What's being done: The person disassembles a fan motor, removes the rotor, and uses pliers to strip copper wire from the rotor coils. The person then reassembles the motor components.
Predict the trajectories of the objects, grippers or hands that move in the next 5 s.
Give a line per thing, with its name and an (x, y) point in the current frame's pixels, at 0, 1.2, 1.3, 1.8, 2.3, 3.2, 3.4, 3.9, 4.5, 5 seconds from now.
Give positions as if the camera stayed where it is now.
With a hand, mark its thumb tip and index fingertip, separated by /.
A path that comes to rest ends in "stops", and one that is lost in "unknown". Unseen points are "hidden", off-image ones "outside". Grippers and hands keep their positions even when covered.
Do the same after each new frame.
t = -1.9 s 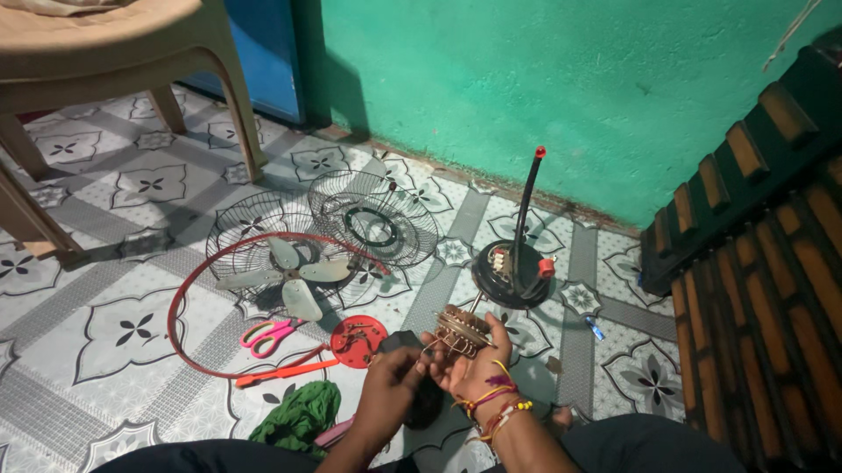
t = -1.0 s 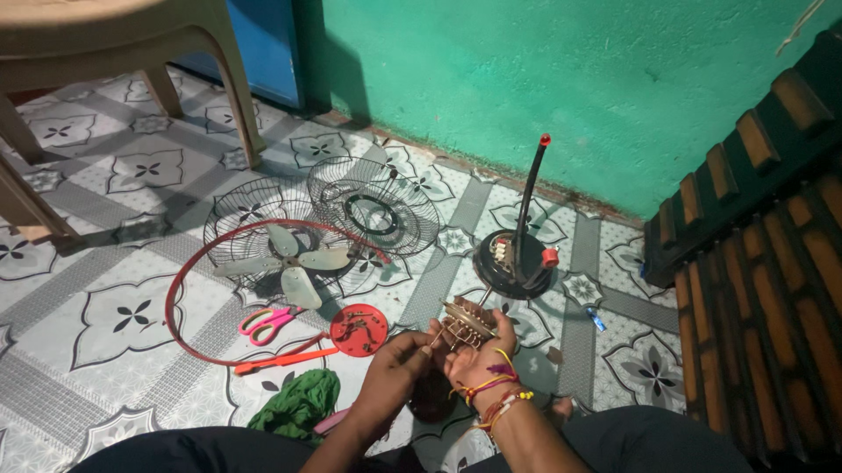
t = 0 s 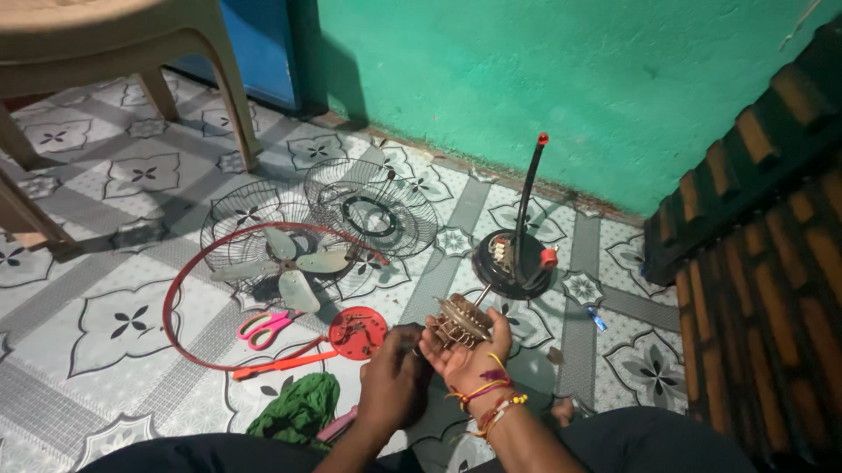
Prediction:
fan motor with copper coils and shaft: (462, 322) (566, 290) (587, 274) hidden hidden hidden hidden outside outside outside
left hand: (408, 355)/(410, 339) (539, 320)/(519, 275) (579, 313)/(547, 254) unknown
right hand: (491, 310)/(453, 303) (629, 251)/(553, 270) (669, 228)/(584, 238) unknown

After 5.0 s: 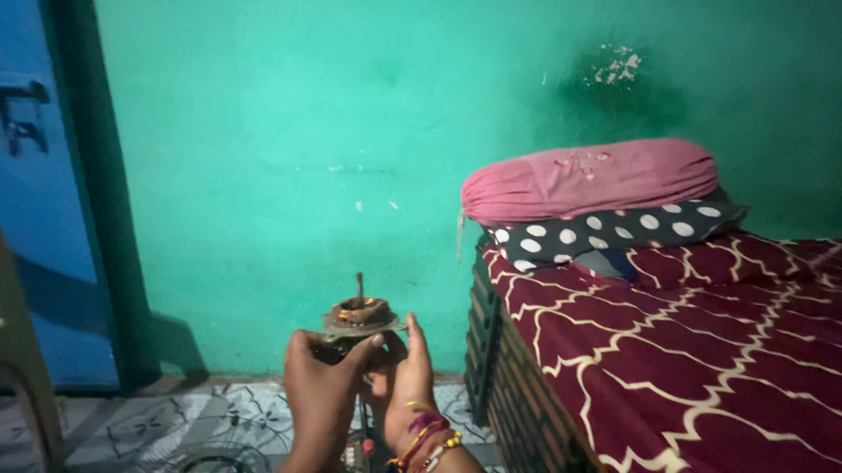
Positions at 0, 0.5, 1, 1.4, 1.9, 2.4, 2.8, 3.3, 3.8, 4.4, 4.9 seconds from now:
fan motor with copper coils and shaft: (360, 323) (301, 393) (311, 461) outside outside outside outside stops
left hand: (374, 337)/(336, 353) (305, 421)/(279, 430) outside outside outside outside outside outside outside stops
right hand: (415, 323)/(369, 325) (328, 361)/(305, 372) (329, 428)/(309, 441) (329, 461)/(311, 471) outside outside outside outside outside outside outside

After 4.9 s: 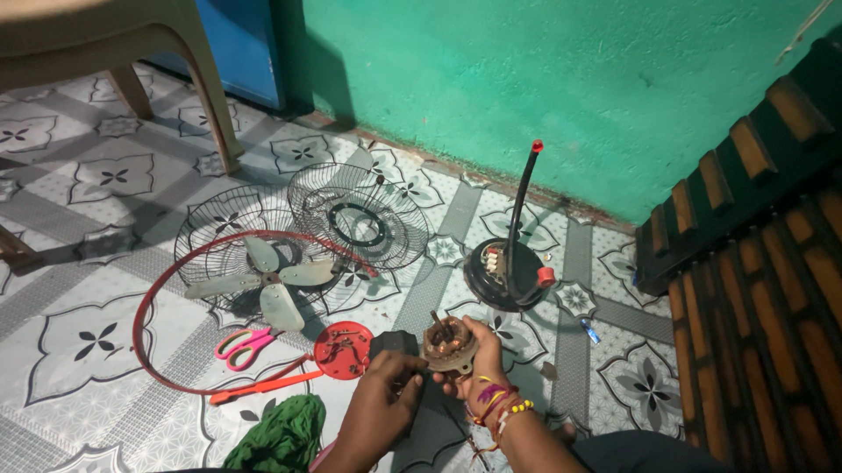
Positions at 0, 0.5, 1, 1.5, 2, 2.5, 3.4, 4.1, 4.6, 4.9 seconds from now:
fan motor with copper coils and shaft: (449, 347) (463, 338) (457, 337) (449, 340) (449, 343) (456, 335) (464, 333) (464, 335) (460, 340) (458, 340)
pink-handled scissors: (251, 342) (251, 342) (251, 342) (269, 364) (314, 409) (458, 429) (478, 452) (491, 466) (470, 470) (458, 450)
left hand: (418, 381)/(421, 367) (326, 402)/(320, 404) (285, 379)/(273, 370) (256, 352)/(249, 354) (270, 413)/(256, 417) (389, 420)/(389, 404) (401, 421)/(398, 411) (393, 423)/(391, 401) (390, 426)/(383, 429) (372, 416)/(370, 407)
right hand: (469, 317)/(437, 342) (484, 313)/(455, 328) (481, 309)/(457, 330) (477, 309)/(450, 317) (472, 313)/(449, 319) (478, 306)/(455, 318) (483, 303)/(465, 319) (482, 304)/(463, 319) (477, 311)/(453, 325) (477, 313)/(456, 320)

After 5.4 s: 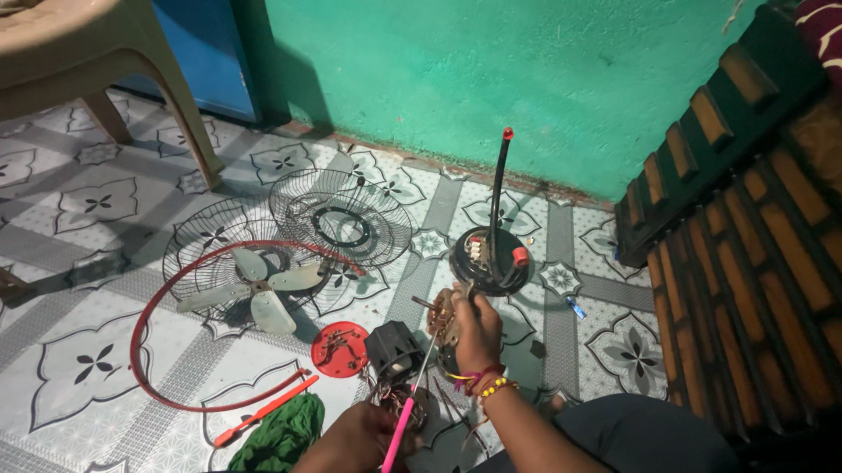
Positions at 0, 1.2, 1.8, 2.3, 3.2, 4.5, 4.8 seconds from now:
fan motor with copper coils and shaft: (445, 319) (443, 329) (439, 318) (437, 324) (436, 330) (431, 314) (426, 320)
pink-handled scissors: (409, 403) (398, 374) (409, 387) (388, 366) (392, 372) (310, 377) (310, 377)
left hand: (404, 447)/(399, 444) (378, 403)/(371, 401) (409, 428)/(411, 423) (367, 392)/(357, 378) (401, 409)/(380, 403) (423, 326)/(416, 320) (413, 326)/(416, 342)
right hand: (460, 296)/(448, 288) (457, 295)/(436, 311) (464, 289)/(435, 300) (455, 295)/(437, 305) (456, 299)/(432, 316) (449, 292)/(421, 290) (441, 296)/(413, 295)

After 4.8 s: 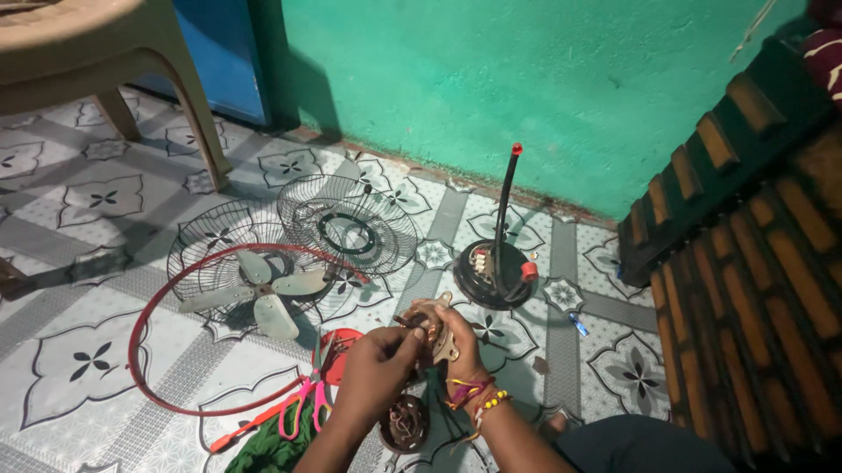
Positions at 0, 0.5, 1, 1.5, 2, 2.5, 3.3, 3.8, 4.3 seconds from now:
left hand: (419, 338)/(420, 354) (416, 338)/(419, 353) (406, 344)/(407, 361) (411, 340)/(415, 340) (426, 363)/(420, 341) (425, 370)/(429, 338) (416, 350)/(415, 353) (409, 352)/(403, 365) (416, 351)/(412, 356)

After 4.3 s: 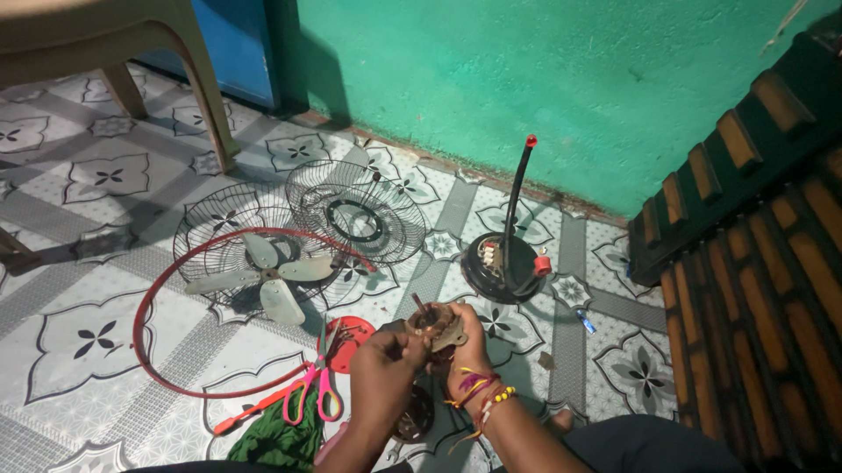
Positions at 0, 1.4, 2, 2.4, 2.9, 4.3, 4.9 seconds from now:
fan motor with copper coils and shaft: (437, 330) (437, 329) (428, 328) (433, 327) (427, 333) (428, 340) (415, 324)
left hand: (421, 345)/(416, 350) (420, 339)/(412, 349) (414, 343)/(408, 358) (422, 352)/(418, 335) (422, 345)/(428, 347) (414, 343)/(413, 334) (417, 334)/(409, 333)
right hand: (459, 304)/(432, 313) (456, 302)/(431, 311) (448, 306)/(426, 309) (451, 306)/(426, 306) (440, 309)/(413, 315) (438, 307)/(415, 310) (417, 318)/(402, 313)

